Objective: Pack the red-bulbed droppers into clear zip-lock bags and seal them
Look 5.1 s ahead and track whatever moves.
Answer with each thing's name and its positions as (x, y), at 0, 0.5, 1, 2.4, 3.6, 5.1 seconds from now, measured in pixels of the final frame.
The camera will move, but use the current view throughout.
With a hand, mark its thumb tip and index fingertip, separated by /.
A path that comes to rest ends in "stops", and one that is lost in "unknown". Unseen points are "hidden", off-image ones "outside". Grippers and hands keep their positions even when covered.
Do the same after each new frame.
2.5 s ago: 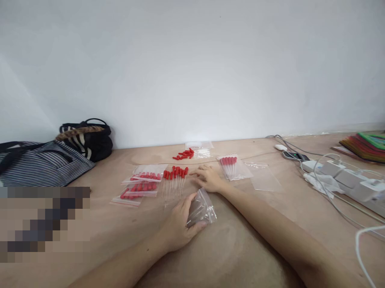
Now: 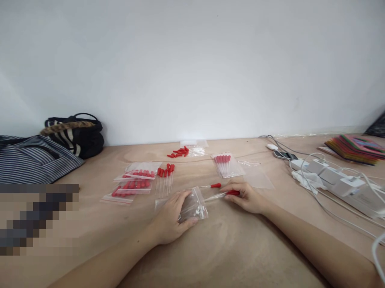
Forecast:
bunch of red-bulbed droppers: (220, 195) (208, 206) (204, 210) (190, 208) (189, 212) (187, 210)
red-bulbed dropper: (209, 186) (209, 186) (209, 186) (209, 186) (209, 186) (208, 204)
left hand: (194, 218)/(193, 193) (198, 227)/(196, 193) (197, 223)/(195, 193) (200, 223)/(200, 192) (200, 226)/(198, 193) (190, 224)/(189, 197)
right hand: (226, 198)/(220, 194) (215, 210)/(209, 204) (221, 209)/(216, 206) (200, 199)/(198, 203) (197, 213)/(196, 213) (213, 202)/(211, 202)

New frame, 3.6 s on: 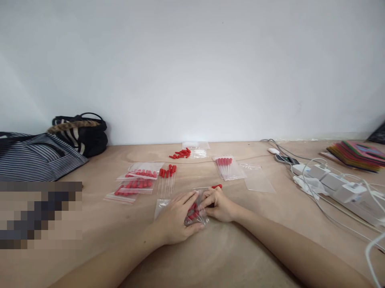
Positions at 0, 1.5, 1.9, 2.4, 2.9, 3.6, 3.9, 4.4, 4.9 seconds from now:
red-bulbed dropper: (210, 187) (209, 206) (203, 211) hidden hidden hidden hidden hidden hidden
bunch of red-bulbed droppers: hidden hidden hidden hidden hidden (172, 176) (172, 176) (174, 178) (193, 181)
left hand: (201, 227)/(199, 195) (190, 225)/(190, 198) (193, 227)/(193, 200) (189, 219)/(192, 199) (188, 221)/(189, 198) (190, 222)/(189, 197) (189, 223)/(190, 200) (188, 228)/(188, 205) (189, 225)/(189, 203)
right hand: (197, 214)/(197, 215) (214, 203)/(212, 204) (207, 213)/(203, 212) (200, 213)/(201, 210) (199, 216)/(198, 205) (195, 209)/(202, 208) (197, 177)/(196, 178) (183, 177)/(179, 177) (199, 181)/(199, 179)

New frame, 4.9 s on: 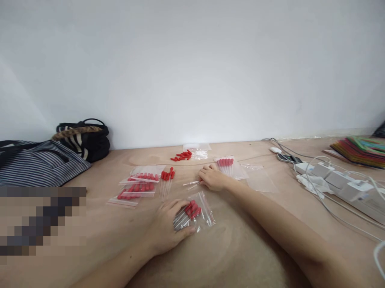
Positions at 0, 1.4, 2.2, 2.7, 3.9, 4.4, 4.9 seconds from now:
bunch of red-bulbed droppers: (188, 214) (191, 209) stops
bunch of red-bulbed droppers: (196, 182) (222, 200) (210, 210) (206, 212) (198, 215) stops
left hand: (193, 227)/(192, 205) (196, 222)/(196, 198) (196, 224)/(197, 200) (195, 225)/(198, 201) (196, 220)/(196, 199) (193, 221)/(195, 201) (192, 222)/(196, 203)
right hand: (201, 182)/(201, 181) (224, 201)/(222, 204) (224, 208)/(218, 204) (217, 216)/(212, 206) (209, 210)/(213, 211) (209, 208)/(211, 208) (207, 218)/(209, 209)

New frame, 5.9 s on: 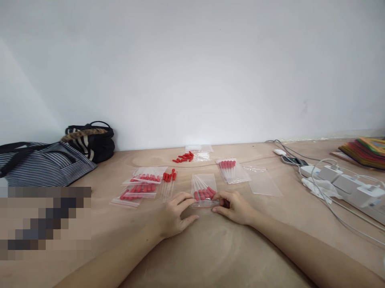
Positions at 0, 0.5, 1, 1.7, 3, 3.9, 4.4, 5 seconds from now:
left hand: (197, 215)/(199, 203) (194, 202)/(197, 203) (193, 201)/(197, 201) (192, 199)/(195, 202) (194, 199)/(197, 200) (197, 200)/(202, 200) (196, 199)/(201, 198) (192, 197)/(192, 204)
right hand: (214, 210)/(214, 204) (216, 202)/(214, 200) (218, 198)/(218, 202) (214, 196)/(217, 201) (208, 196)/(206, 199) (204, 198)/(205, 203) (204, 197)/(204, 201) (217, 195)/(225, 200)

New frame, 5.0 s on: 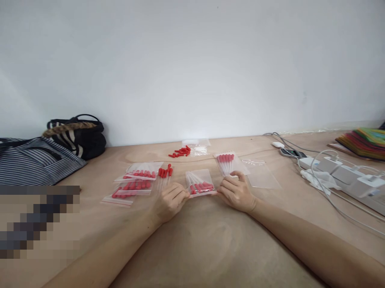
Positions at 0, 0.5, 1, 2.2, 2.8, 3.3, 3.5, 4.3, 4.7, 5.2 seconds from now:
clear zip-lock bag: (200, 183) (208, 189) (238, 171) (241, 173) stops
bunch of red-bulbed droppers: (199, 184) (207, 189) (235, 169) (235, 172) stops
clear zip-lock bag: (262, 175) (262, 175) (262, 175) (199, 195) (179, 216) (179, 216) (179, 216) (179, 216) (181, 228) (179, 221)
bunch of red-bulbed droppers: (164, 178) (164, 178) (164, 178) (164, 178) (164, 178) (166, 175) (175, 174) (172, 176) stops
red-bulbed dropper: hidden hidden hidden hidden hidden hidden (181, 172) (185, 179) stops
left hand: (189, 193)/(189, 200) (190, 197)/(191, 190) (190, 196)/(193, 180) (191, 190)/(190, 183) (166, 192)/(161, 187) (169, 182)/(166, 179) (172, 179)/(172, 177) (174, 189)/(172, 194) (183, 223)/(192, 212) (196, 238)/(191, 195)
right hand: (215, 190)/(223, 194) (212, 188)/(206, 186) (235, 166)/(241, 163) (198, 193)/(207, 193) (209, 189)/(210, 191) (209, 191)/(209, 193) (211, 189)/(211, 192) (205, 192)/(204, 192) (202, 211)/(203, 208) (200, 223)/(196, 219)

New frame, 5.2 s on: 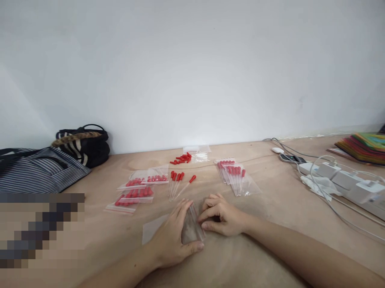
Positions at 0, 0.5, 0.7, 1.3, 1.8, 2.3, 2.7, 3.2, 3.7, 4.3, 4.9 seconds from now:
clear zip-lock bag: (182, 229) (180, 226) (180, 227) (183, 225) (182, 226) (188, 221) (190, 223) (191, 221) (191, 223) (191, 226) (192, 221)
red-bulbed dropper: (187, 186) (187, 186) (187, 186) (188, 186) (216, 197) (197, 222) (194, 227) (189, 225) (188, 222) (188, 224) (189, 221)
red-bulbed dropper: hidden hidden hidden (180, 184) (180, 184) (180, 184) (180, 184) (180, 184) (180, 184) (182, 187) (210, 181)
left hand: (198, 246)/(193, 202) (198, 243)/(193, 202) (192, 240)/(189, 204) (190, 241)/(190, 207) (190, 244)/(191, 207) (198, 243)/(197, 205) (199, 241)/(197, 202) (192, 229)/(192, 202) (180, 237)/(184, 211) (181, 242)/(185, 216) (185, 234)/(189, 212)
right hand: (203, 230)/(198, 226) (206, 267)/(184, 231) (207, 266)/(184, 223) (194, 183)/(189, 177) (225, 188)/(224, 190) (207, 217)/(202, 218) (205, 220)/(203, 217) (200, 218)/(202, 219) (205, 205)/(202, 205) (188, 181)/(186, 181) (220, 178)/(218, 179)

